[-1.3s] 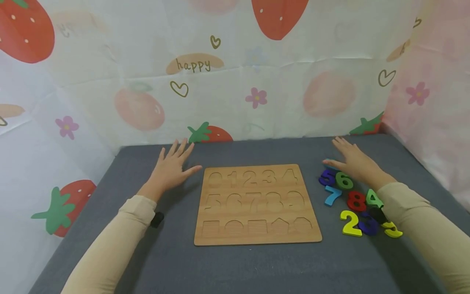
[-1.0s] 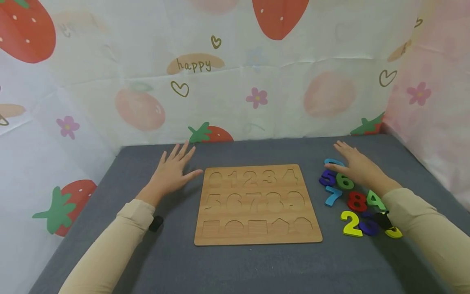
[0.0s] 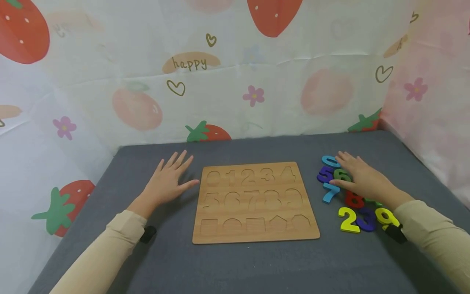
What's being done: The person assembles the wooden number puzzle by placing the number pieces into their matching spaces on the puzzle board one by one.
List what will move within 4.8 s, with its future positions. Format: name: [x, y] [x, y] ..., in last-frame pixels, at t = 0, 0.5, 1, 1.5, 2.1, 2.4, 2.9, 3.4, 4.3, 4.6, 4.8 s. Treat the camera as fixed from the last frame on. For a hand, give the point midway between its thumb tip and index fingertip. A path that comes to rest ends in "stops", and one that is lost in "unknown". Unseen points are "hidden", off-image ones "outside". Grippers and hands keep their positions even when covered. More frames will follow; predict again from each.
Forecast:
green number 6 piece: [342, 175] [342, 175] [342, 175] [342, 175] [341, 177] [341, 176] [327, 174] [297, 177] [256, 189] [244, 194] [238, 198]
left hand: [196, 168] [196, 173] [198, 177] [200, 179] [203, 182] stops
right hand: [322, 169] [324, 173] [329, 175] [330, 174] [329, 175] [329, 175] [316, 173] [288, 175] [250, 187] [239, 192] [233, 194]

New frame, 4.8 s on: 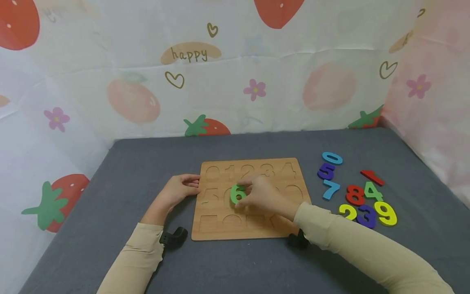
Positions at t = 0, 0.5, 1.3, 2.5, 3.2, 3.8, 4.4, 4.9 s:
purple number 5 piece: [326, 171] [326, 171] [326, 171] [326, 171] [326, 171] [325, 171] [325, 170] [313, 165]
right hand: [233, 190] [226, 192] [226, 193] [288, 160] [310, 162] [313, 167] [315, 168] [302, 163]

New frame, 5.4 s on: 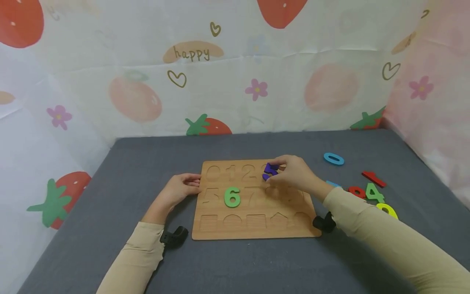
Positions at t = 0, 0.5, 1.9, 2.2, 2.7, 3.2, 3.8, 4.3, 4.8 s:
purple number 5 piece: [270, 172] [243, 179] [209, 198] stops
right hand: [263, 170] [236, 177] [205, 195] [205, 194] [207, 194] [212, 187] [260, 175] [293, 171] [314, 170]

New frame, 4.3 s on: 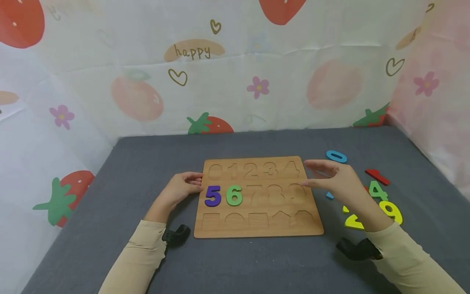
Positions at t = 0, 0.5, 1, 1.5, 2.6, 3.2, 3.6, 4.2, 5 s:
light blue number 7 piece: [330, 195] [330, 195] [330, 195] [336, 186] [335, 187] [305, 182] [276, 184] [256, 190] [254, 193]
right hand: [295, 169] [317, 168] [321, 176] [321, 180] [319, 185] [293, 180] [268, 182] [249, 189] [247, 191]

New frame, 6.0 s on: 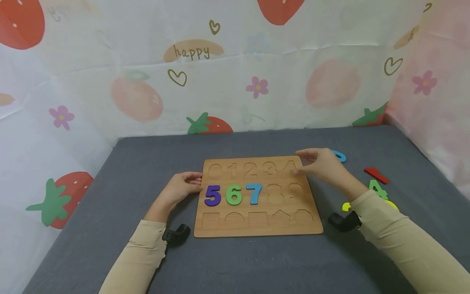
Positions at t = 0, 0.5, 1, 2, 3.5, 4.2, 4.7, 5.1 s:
light blue number 0 piece: [339, 156] [339, 156] [335, 157] [327, 158] [266, 151] [230, 161] [219, 167] [215, 170]
right hand: [287, 161] [312, 145] [321, 146] [319, 153] [260, 151] [227, 160] [215, 164] [211, 168]

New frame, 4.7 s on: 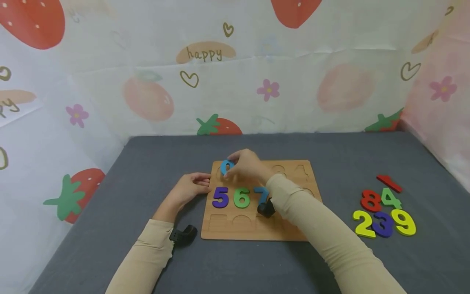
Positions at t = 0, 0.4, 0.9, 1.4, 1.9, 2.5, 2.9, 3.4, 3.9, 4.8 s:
right hand: [224, 166] [220, 169] [219, 170] [220, 170] [231, 162] [261, 160] [283, 163] [306, 167] [325, 176] [344, 205]

